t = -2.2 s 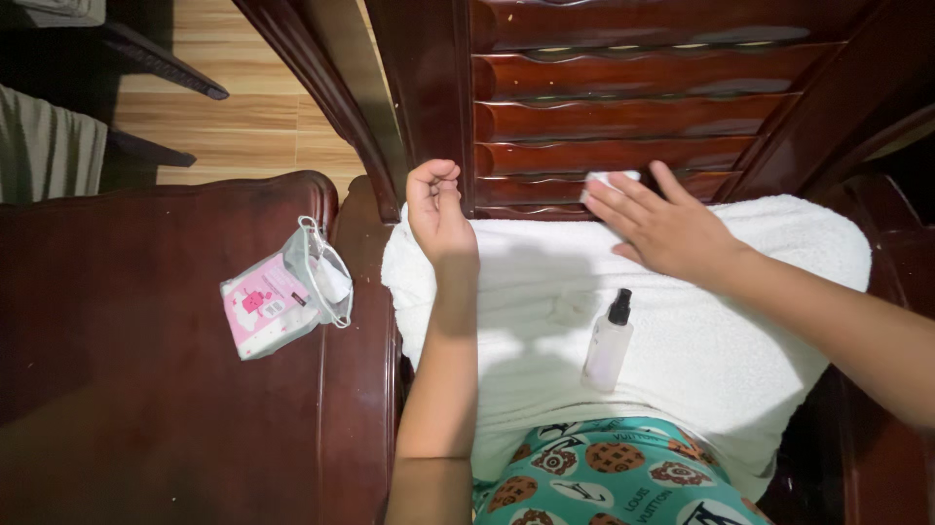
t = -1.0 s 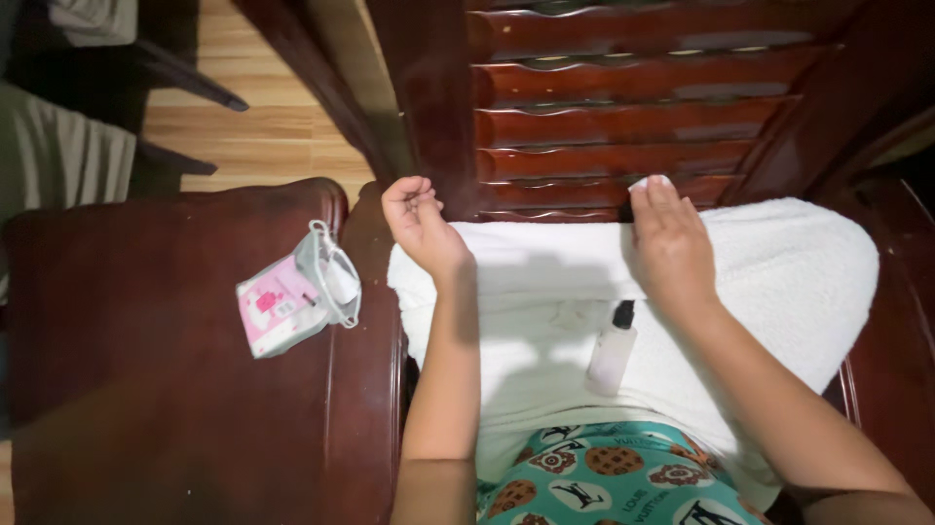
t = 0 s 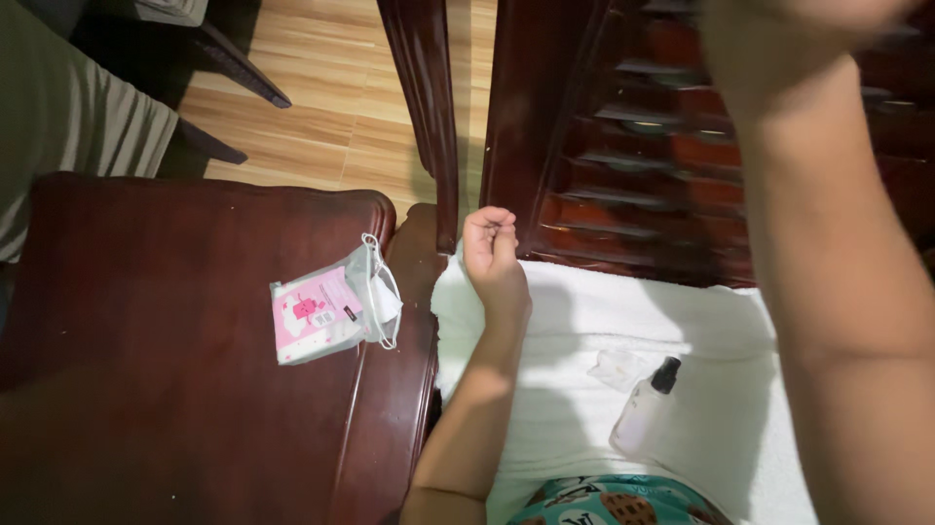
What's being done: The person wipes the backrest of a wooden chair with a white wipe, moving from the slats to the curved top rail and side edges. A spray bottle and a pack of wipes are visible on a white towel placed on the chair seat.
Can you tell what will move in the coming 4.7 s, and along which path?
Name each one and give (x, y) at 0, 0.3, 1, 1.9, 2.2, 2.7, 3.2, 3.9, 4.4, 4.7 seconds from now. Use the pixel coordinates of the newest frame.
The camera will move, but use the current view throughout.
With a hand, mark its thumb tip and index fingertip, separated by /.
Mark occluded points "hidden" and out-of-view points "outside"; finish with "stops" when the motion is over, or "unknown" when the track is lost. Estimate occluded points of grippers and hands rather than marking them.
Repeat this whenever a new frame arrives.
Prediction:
white wipe: hidden hidden (556, 55) (535, 56) (547, 102) (543, 40) (521, 174) (540, 91) (558, 11) outside
left hand: (508, 224)/(505, 213) (511, 224)/(506, 213) (572, 139)/(547, 84) (635, 110)/(554, 50) (635, 159)/(560, 94) (641, 104)/(558, 34) (601, 215)/(532, 165) (705, 51)/outside (657, 92)/(574, 4) (654, 63)/outside

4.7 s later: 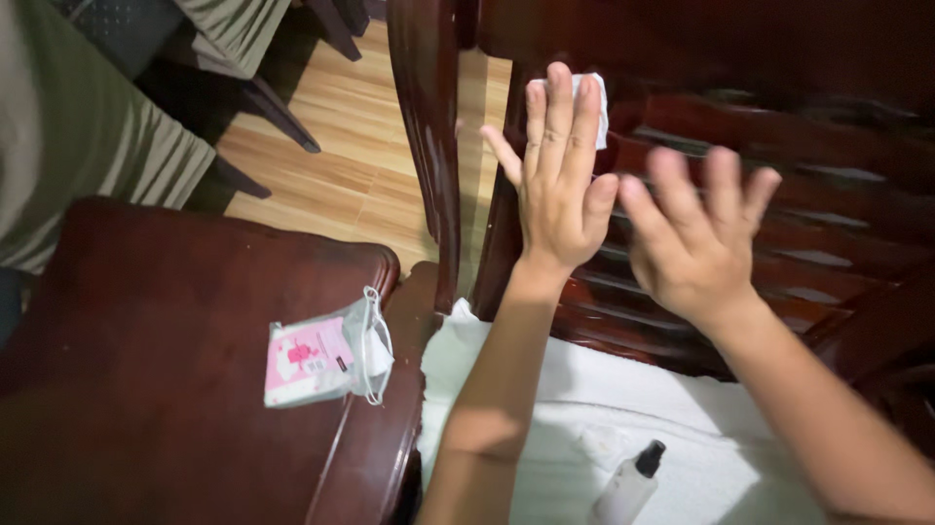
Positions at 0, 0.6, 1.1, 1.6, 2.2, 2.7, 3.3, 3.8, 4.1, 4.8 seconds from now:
white wipe: (576, 105) (587, 25) (531, 37) (675, 4) outside outside outside (814, 29) outside (557, 80)
left hand: (622, 171)/(585, 74) (532, 209)/(513, 105) (529, 175)/(498, 117) (543, 172)/(538, 112) (562, 156)/(518, 112) (557, 157)/(515, 112) (526, 159)/(507, 115) (517, 158)/(504, 116) (488, 178)/(491, 120) (437, 210)/(476, 128)
right hand: (651, 215)/(632, 176) (537, 140)/(568, 41) (513, 137)/(515, 50) (557, 122)/(644, 24) (635, 54)/outside (563, 70)/outside (555, 91)/outside (645, 133)/(775, 30) (551, 119)/(650, 5) (505, 176)/(533, 98)

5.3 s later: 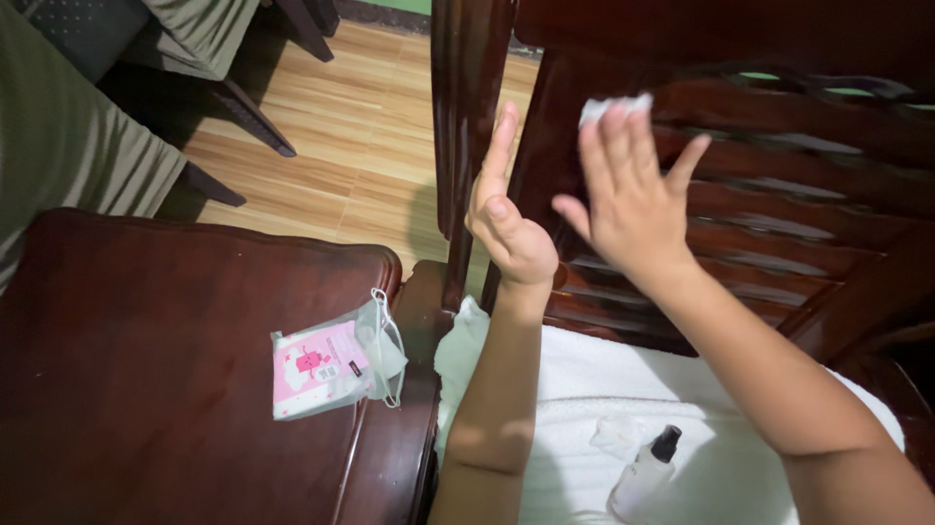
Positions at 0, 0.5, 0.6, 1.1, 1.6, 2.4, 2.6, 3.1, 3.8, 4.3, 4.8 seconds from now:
white wipe: (615, 109) (566, 174) (538, 211) (546, 137) (519, 215) (557, 180) (575, 79) (634, 124) (835, 116) outside (810, 184)
left hand: (485, 196)/(504, 114) (449, 184)/(506, 122) (454, 196)/(503, 140) (454, 277)/(471, 235) (457, 265)/(482, 228) (521, 268)/(510, 224) (524, 269)/(509, 223) (562, 284)/(545, 225) (578, 290)/(563, 235) (575, 289)/(562, 237) (574, 292)/(567, 242)
right hand: (558, 199)/(593, 118) (514, 240)/(543, 179) (517, 281)/(522, 221) (546, 232)/(533, 153) (520, 289)/(509, 230) (540, 255)/(543, 193) (542, 177)/(578, 89) (557, 208)/(614, 129) (699, 183)/(798, 129) (808, 212)/outside (669, 226)/(797, 185)

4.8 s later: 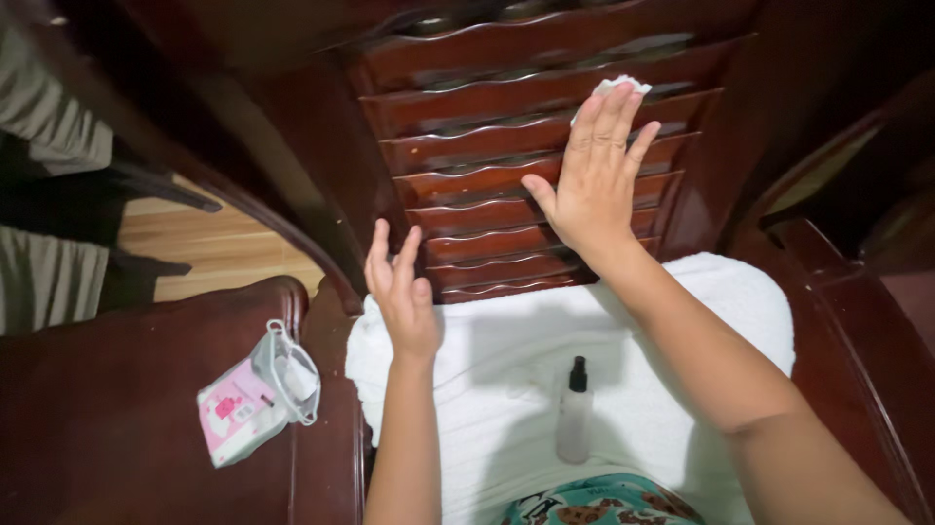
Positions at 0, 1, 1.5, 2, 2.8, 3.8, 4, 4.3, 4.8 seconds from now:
white wipe: (617, 90) (426, 141) (551, 128) (552, 129) (644, 107) (459, 147) (418, 149) (462, 139) (618, 124)
left hand: (419, 280)/(417, 230) (393, 281)/(409, 235) (455, 256)/(450, 223) (550, 176)/(557, 129) (639, 124)/(655, 101) (456, 158)/(463, 140) (420, 159)/(424, 141) (462, 156)/(466, 133) (610, 159)/(627, 124)
right hand: (520, 176)/(599, 97) (419, 221)/(413, 150) (514, 214)/(536, 140) (554, 172)/(581, 126) (663, 125)/(674, 123) (473, 146)/(491, 151) (440, 147)/(453, 153) (482, 142)/(498, 147) (717, 105)/(720, 105)

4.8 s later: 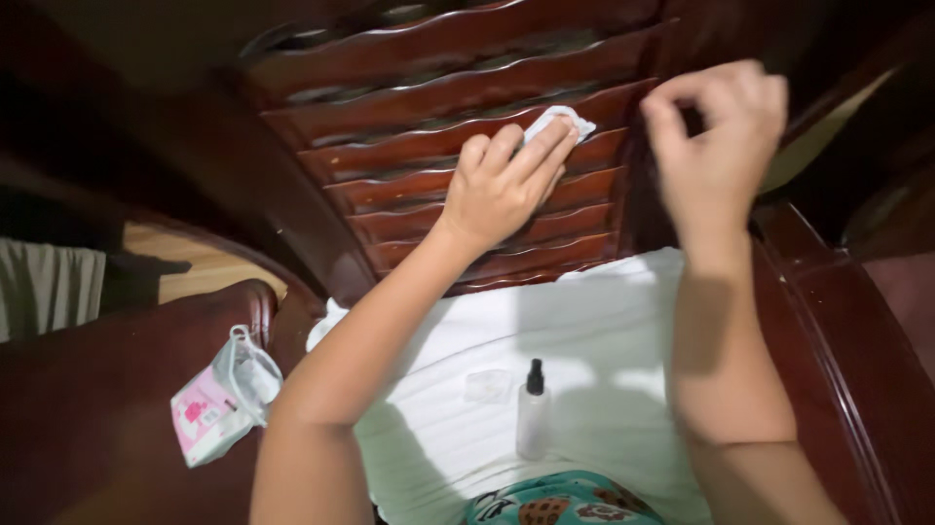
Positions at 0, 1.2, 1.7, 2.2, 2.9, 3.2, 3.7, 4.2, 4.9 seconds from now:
white wipe: (560, 125) (642, 125) (685, 187) (730, 114) outside outside outside outside (728, 36)
left hand: (555, 161)/(567, 126) (633, 194)/(652, 121) (656, 182)/(688, 165) (754, 19)/outside (698, 69)/outside (601, 62)/outside (611, 66)/outside (611, 67)/outside (609, 65)/(661, 3)
right hand: (659, 105)/(660, 106) (768, 53)/(763, 57) (797, 59)/(793, 58) outside (708, 104)/outside (618, 90)/outside (624, 93)/outside (613, 80)/outside (606, 109)/(705, 40)

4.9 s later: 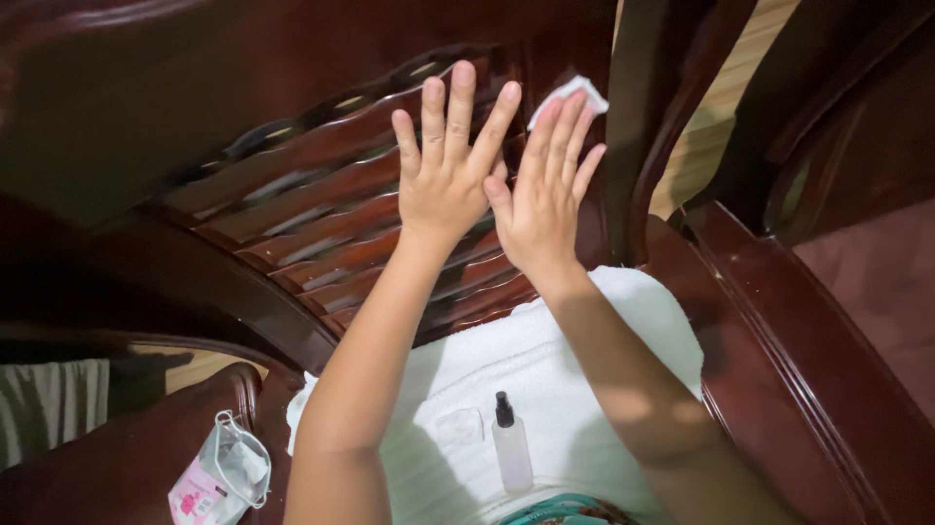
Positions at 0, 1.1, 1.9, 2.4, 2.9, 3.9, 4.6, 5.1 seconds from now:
white wipe: (570, 101) hidden (613, 149) (728, 27) outside (729, 59) outside outside
left hand: (484, 138)/(506, 87) (543, 196)/(535, 131) (574, 207)/(580, 139) (636, 104)/(658, 9) (674, 91)/outside (679, 103)/(677, 23) (685, 98)/(677, 6) (676, 99)/(670, 11)

